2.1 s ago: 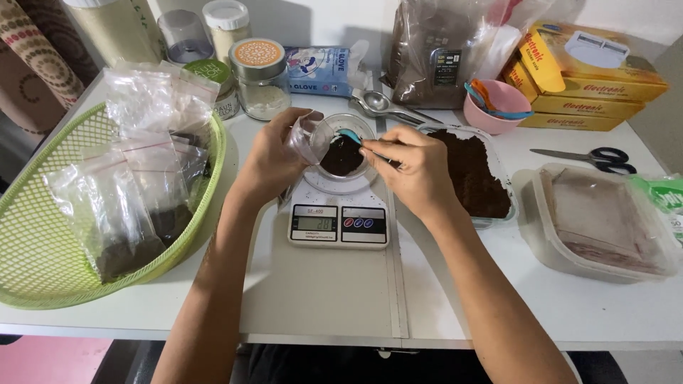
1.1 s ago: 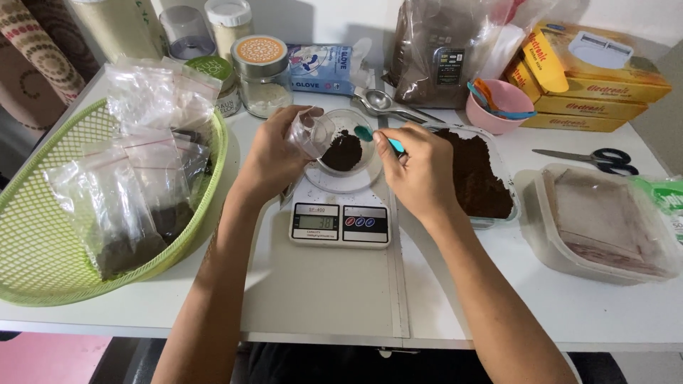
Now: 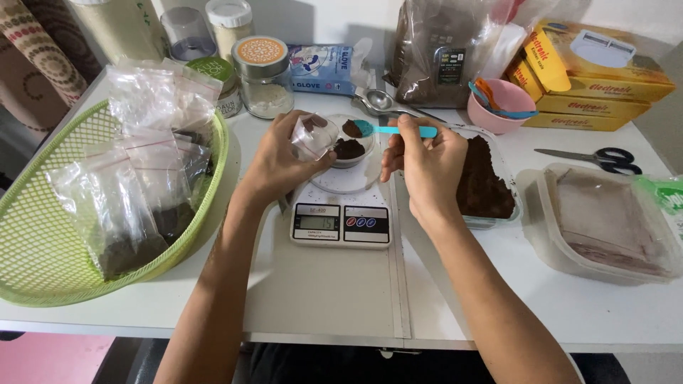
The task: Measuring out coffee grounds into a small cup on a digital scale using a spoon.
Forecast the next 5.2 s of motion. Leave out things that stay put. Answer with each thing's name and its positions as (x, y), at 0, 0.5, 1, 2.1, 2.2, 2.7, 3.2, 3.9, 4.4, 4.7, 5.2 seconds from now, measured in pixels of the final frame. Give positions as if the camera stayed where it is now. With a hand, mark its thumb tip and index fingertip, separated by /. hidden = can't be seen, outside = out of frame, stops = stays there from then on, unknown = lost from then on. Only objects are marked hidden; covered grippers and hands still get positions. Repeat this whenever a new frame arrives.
teal plastic measuring spoon: (392, 130) (348, 133) (380, 131) (362, 146) (366, 143) (373, 148) (364, 154) (385, 128) (340, 139) (373, 121) (359, 152)
small clear zip bag: (313, 139) (311, 138) (315, 140) (311, 139) (311, 138) (310, 134) (311, 138) (307, 135) (311, 137) (302, 129) (300, 133)
left hand: (336, 157)/(321, 122) (337, 156)/(321, 121) (329, 158)/(322, 122) (327, 148)/(325, 116) (328, 149)/(324, 115) (329, 151)/(314, 118) (335, 155)/(318, 121) (335, 152)/(316, 119) (340, 157)/(327, 115) (320, 138)/(308, 107) (317, 148)/(311, 116)
right hand: (400, 117)/(389, 128) (358, 133)/(346, 131) (386, 126)/(381, 129) (365, 150)/(355, 146) (369, 150)/(360, 148) (378, 149)/(367, 145) (370, 153)/(361, 153) (393, 124)/(385, 125) (338, 141)/(330, 133) (387, 118)/(373, 116) (361, 146)/(357, 148)

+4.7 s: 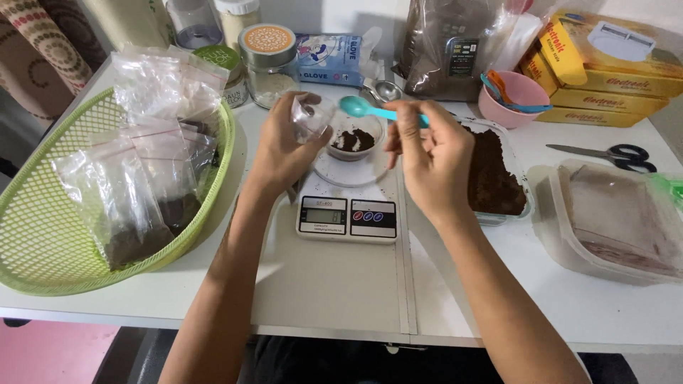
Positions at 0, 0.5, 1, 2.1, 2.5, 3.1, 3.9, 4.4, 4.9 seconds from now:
teal plastic measuring spoon: (384, 113) (368, 144) (367, 148) (378, 148) (378, 140) (390, 120) (393, 121) (370, 138) (371, 137)
left hand: (328, 130)/(316, 97) (325, 140)/(319, 107) (325, 140)/(330, 110) (333, 133)/(325, 103) (332, 134)/(320, 101) (326, 146)/(327, 109) (327, 147)/(330, 108) (329, 139)/(330, 105) (329, 138)/(330, 104)
right hand: (399, 109)/(384, 107) (371, 138)/(367, 141) (370, 152)/(364, 152) (383, 147)/(374, 154) (388, 136)/(380, 138) (406, 114)/(397, 116) (400, 119)/(397, 113) (372, 145)/(364, 141) (371, 147)/(363, 146)

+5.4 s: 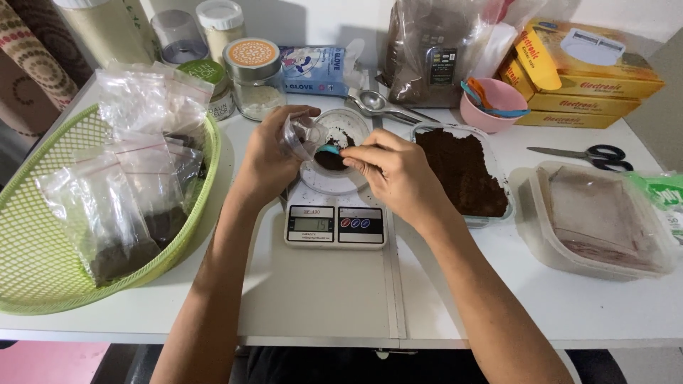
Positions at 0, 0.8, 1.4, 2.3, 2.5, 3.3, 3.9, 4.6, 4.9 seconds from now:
teal plastic measuring spoon: (347, 154) (348, 151) (348, 156) (357, 156) (350, 159) (369, 131) (332, 160) (341, 137) (369, 124)
small clear zip bag: (302, 135) (295, 133) (290, 132) (295, 130) (294, 130) (308, 141) (314, 148) (303, 137) (301, 132)
small clear plastic cup: (337, 140) (334, 133) (330, 127) (331, 130) (332, 132) (337, 137) stops
left hand: (314, 144)/(317, 111) (310, 142)/(308, 111) (309, 141)/(303, 111) (314, 149)/(305, 113) (315, 147)/(303, 116) (329, 156)/(313, 123) (332, 166)/(326, 133) (314, 146)/(306, 120) (302, 145)/(301, 117)
right hand: (347, 154)/(342, 154) (353, 158)/(345, 154) (355, 164)/(347, 161) (362, 156)/(352, 157) (363, 161)/(348, 162) (379, 133)/(374, 125) (338, 160)/(328, 154) (352, 140)/(347, 135) (386, 127)/(380, 124)

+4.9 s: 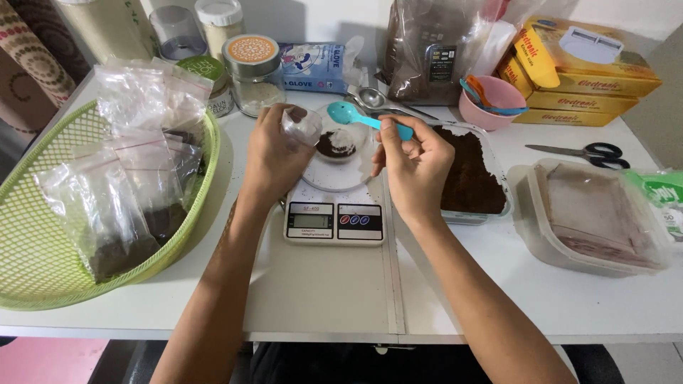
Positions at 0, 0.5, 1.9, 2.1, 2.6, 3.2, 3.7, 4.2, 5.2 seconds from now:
teal plastic measuring spoon: (369, 122) (344, 147) (337, 156) (345, 151) (349, 144) (349, 149) (344, 150) (348, 146) (358, 144)
small clear plastic cup: (338, 135) (336, 131) (330, 124) (330, 126) (331, 125) (329, 122) (332, 126) stops
right hand: (387, 125)/(380, 122) (349, 154)/(340, 150) (347, 167)/(338, 166) (351, 160)/(344, 159) (351, 154)/(344, 151) (350, 156)/(342, 152) (349, 155)/(341, 148) (354, 150)/(345, 142) (372, 131)/(359, 139)

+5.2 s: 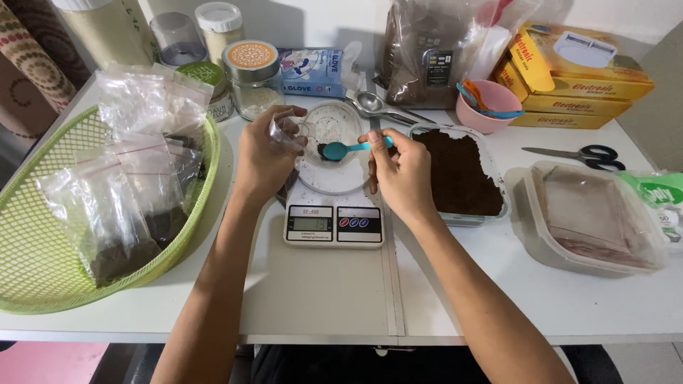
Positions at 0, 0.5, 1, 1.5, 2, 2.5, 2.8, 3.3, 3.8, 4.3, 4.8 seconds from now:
teal plastic measuring spoon: (356, 147) (359, 146) (366, 139) (348, 157) (362, 141) (354, 135) (330, 143) (362, 130) (373, 130) (343, 152) (346, 145)
small clear zip bag: (288, 132) (288, 132) (288, 130) (287, 129) (290, 130) (299, 134) stops
left hand: (307, 145)/(306, 119) (307, 143)/(306, 118) (312, 142)/(303, 115) (312, 135)/(299, 114) (311, 144)/(301, 114) (317, 150)/(312, 117) (320, 155)/(319, 123) (316, 148)/(314, 117) stops
right hand: (371, 134)/(358, 142) (375, 129)/(362, 141) (373, 129)/(368, 132) (359, 151)/(349, 160) (378, 134)/(367, 142) (371, 129)/(360, 136) (338, 145)/(332, 141) (376, 129)/(368, 123) (389, 124)/(378, 126) (348, 153)/(344, 152) (352, 152)/(345, 151)

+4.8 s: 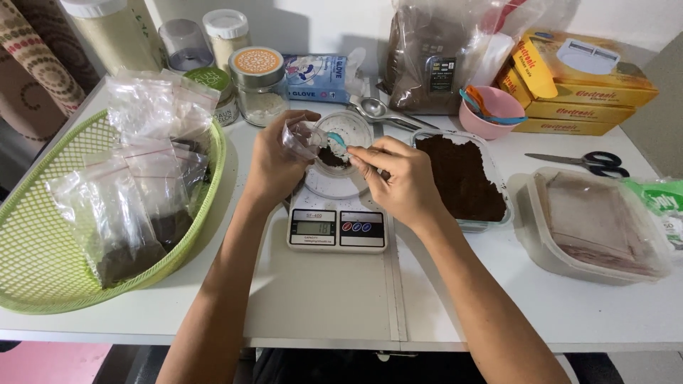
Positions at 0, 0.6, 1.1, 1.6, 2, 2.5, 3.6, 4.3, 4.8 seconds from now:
teal plastic measuring spoon: (350, 150) (348, 158) (344, 165) (346, 160) (342, 167) (344, 167) (362, 158) (342, 169) (336, 170)
right hand: (356, 157)/(349, 156) (353, 163)/(345, 163) (351, 171)/(344, 170) (352, 168)/(344, 165) (346, 179)/(339, 174) (350, 178)/(345, 174) (365, 159)/(357, 156) (349, 175)/(342, 170) (342, 174)/(336, 171)

